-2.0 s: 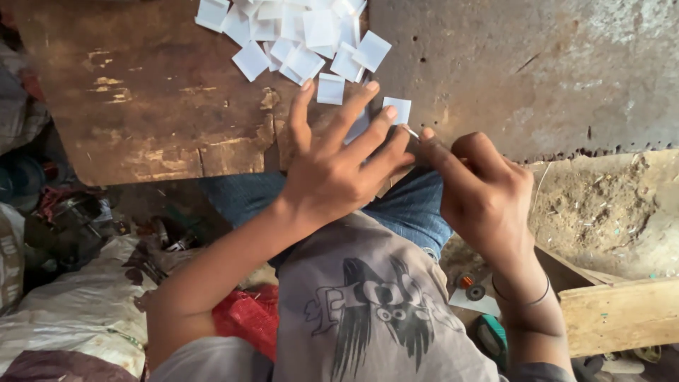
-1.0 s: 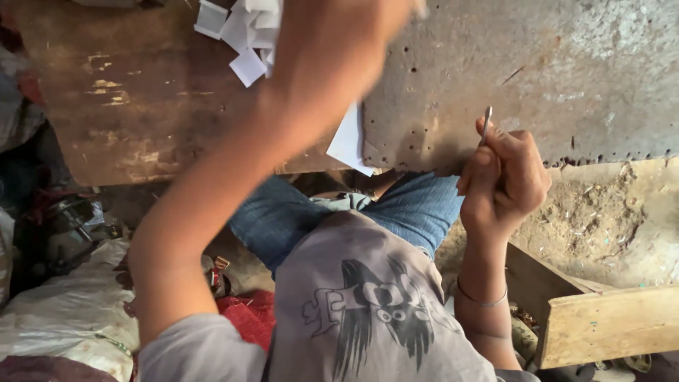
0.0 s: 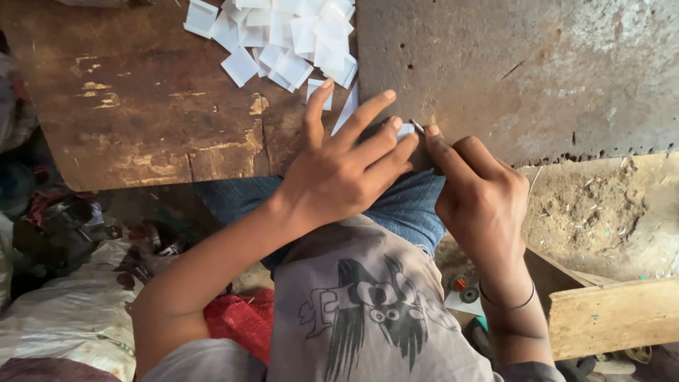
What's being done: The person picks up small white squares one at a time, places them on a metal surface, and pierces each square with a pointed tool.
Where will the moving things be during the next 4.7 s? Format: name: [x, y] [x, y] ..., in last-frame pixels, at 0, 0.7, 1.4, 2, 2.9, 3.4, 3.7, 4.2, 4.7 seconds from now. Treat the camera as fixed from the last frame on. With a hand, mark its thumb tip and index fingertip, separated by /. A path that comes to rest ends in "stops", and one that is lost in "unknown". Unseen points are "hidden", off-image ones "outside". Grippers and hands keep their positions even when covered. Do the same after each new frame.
pointed metal tool: [420, 128] [416, 151] [429, 131] [444, 123] [434, 133] [421, 129] [422, 129] [417, 136] [430, 130]
small white square: [403, 134] [397, 134] [402, 113] [405, 122] [410, 135] [404, 130] [402, 133] [398, 138] [412, 153]
left hand: [405, 165]/[411, 139] [401, 168]/[401, 152] [399, 175]/[408, 132] [414, 178]/[412, 162] [393, 158]/[410, 142] [399, 161]/[404, 140] [399, 161]/[403, 152] [397, 159]/[401, 149] [405, 153]/[412, 138]
right hand: [457, 165]/[427, 130] [457, 178]/[422, 149] [460, 158]/[438, 136] [468, 157]/[453, 127] [462, 157]/[444, 142] [454, 155]/[429, 132] [454, 154]/[432, 137] [455, 164]/[428, 137] [458, 154]/[437, 137]

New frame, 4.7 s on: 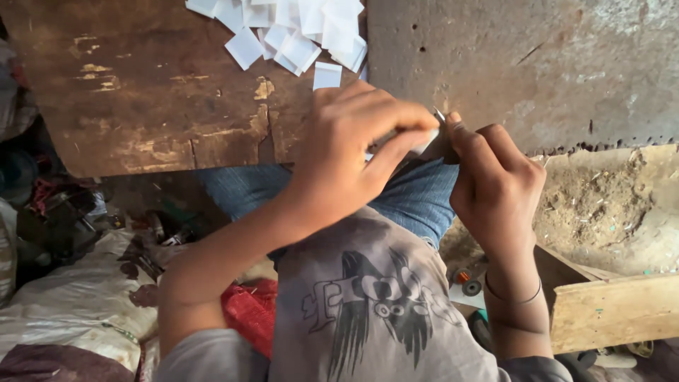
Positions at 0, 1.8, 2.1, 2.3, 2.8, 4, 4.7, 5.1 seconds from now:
pointed metal tool: [441, 118] [488, 107] [489, 109] [488, 108] [452, 114] [439, 123] [433, 116] [436, 114]
small white square: hidden hidden hidden [416, 62] [408, 122] [409, 125] [405, 134] [414, 118]
left hand: [415, 141]/[423, 125] [394, 24]/outside [412, 12]/outside [427, 113]/[412, 62] [406, 132]/[425, 117] [412, 137]/[417, 122] [422, 166]/[415, 139] [408, 124]/[408, 115]
right hand: [470, 143]/[449, 125] [508, 130]/[494, 108] [498, 129]/[493, 115] [498, 130]/[492, 118] [477, 133]/[464, 126] [469, 147]/[448, 126] [468, 142]/[446, 122] [468, 139]/[446, 121]

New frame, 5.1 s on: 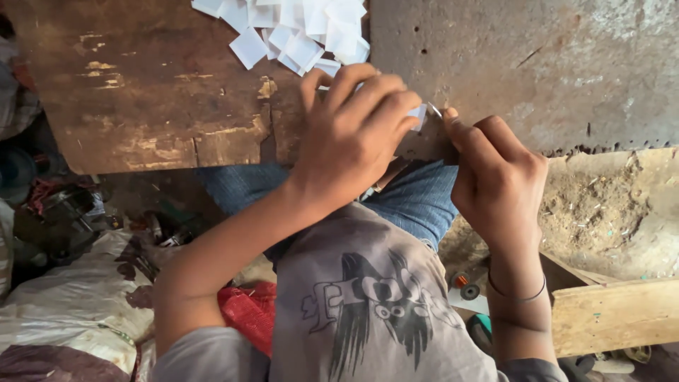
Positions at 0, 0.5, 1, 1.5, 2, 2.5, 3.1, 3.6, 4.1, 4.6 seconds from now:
pointed metal tool: [437, 112] [424, 123] [433, 110] [438, 112] [430, 111] [467, 103] [419, 134] [421, 116] [420, 125] [429, 114]
left hand: [410, 121]/[409, 112] [407, 143]/[405, 127] [406, 161]/[408, 155] [410, 121]/[424, 102] [396, 146]/[399, 137] [415, 53]/[426, 11] [397, 146]/[404, 139] [391, 146]/[396, 140] [404, 142]/[405, 130] [410, 153]/[407, 130]
right hand: [469, 137]/[447, 119] [461, 146]/[431, 122] [465, 144]/[443, 113] [464, 137]/[447, 123] [468, 142]/[440, 113] [488, 130]/[478, 114] [460, 158]/[428, 132] [461, 142]/[429, 117] [457, 147]/[427, 125] [460, 137]/[442, 127]

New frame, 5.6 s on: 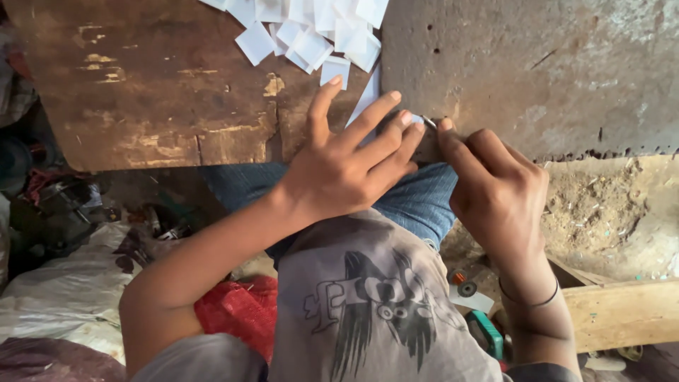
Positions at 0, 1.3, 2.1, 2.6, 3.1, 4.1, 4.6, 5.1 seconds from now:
pointed metal tool: [432, 124] [472, 107] [476, 121] [440, 121] [425, 124] [426, 133] [425, 146] [454, 129]
small white square: hidden hidden [431, 125] [407, 126] [399, 119] [403, 126] [395, 130] [394, 165]
right hand: [470, 156]/[440, 124] [489, 139]/[479, 120] [488, 140]/[485, 133] [473, 161]/[453, 130] [461, 154]/[433, 123] [464, 164]/[434, 131] [459, 164]/[436, 139] [488, 153]/[468, 133]

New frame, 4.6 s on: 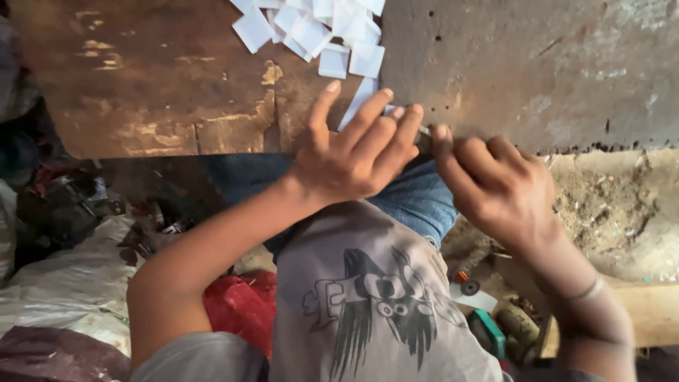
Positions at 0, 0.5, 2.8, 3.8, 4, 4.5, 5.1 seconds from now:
pointed metal tool: [425, 131] [456, 113] [513, 94] [446, 106] [449, 106] [441, 115] [452, 101]
small white square: [395, 114] [392, 149] hidden hidden hidden hidden hidden
small white square: hidden hidden hidden [420, 109] [421, 108] [421, 107] [414, 90]
left hand: [401, 141]/[410, 113] [404, 146]/[416, 126] outside [410, 144]/[418, 118] [419, 133]/[424, 127] [412, 131]/[419, 126] [415, 154]/[430, 106]
right hand: [461, 150]/[437, 123] [491, 138]/[471, 116] [521, 118]/[511, 105] [482, 137]/[458, 109] [481, 135]/[460, 112] [480, 153]/[451, 111] [483, 135]/[463, 111]

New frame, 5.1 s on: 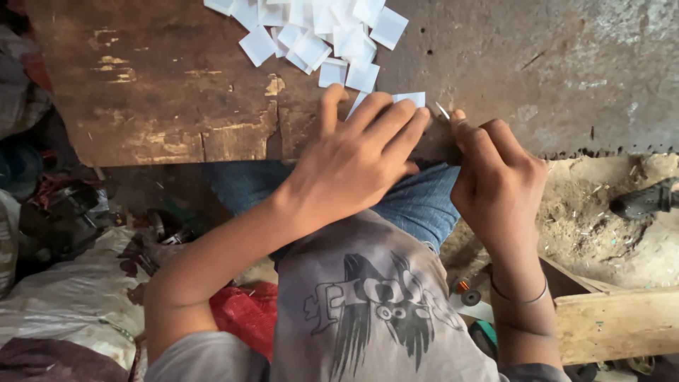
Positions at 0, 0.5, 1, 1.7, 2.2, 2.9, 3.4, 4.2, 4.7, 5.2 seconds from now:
pointed metal tool: [445, 114] [448, 114] [446, 112] [438, 119] [428, 136] [458, 106] [524, 117] [433, 133] [437, 118] [433, 132]
small white square: [408, 104] [414, 113] [420, 122] [417, 120] [409, 119] [397, 89] hidden hidden hidden hidden
small white square: hidden hidden hidden hidden hidden hidden hidden [409, 119] [402, 148] [413, 114]
left hand: [411, 163]/[424, 118] [410, 170]/[405, 149] [413, 127]/[416, 113] [402, 158]/[412, 124] [405, 148]/[406, 134] [401, 125]/[407, 112] unknown
right hand: [474, 145]/[454, 123] [473, 141]/[459, 125] [472, 138]/[456, 124] [472, 148]/[449, 124] [471, 165]/[439, 133] [486, 135]/[470, 124] [524, 134]/[521, 124] [473, 155]/[449, 129] [469, 147]/[451, 123] [473, 162]/[446, 129]

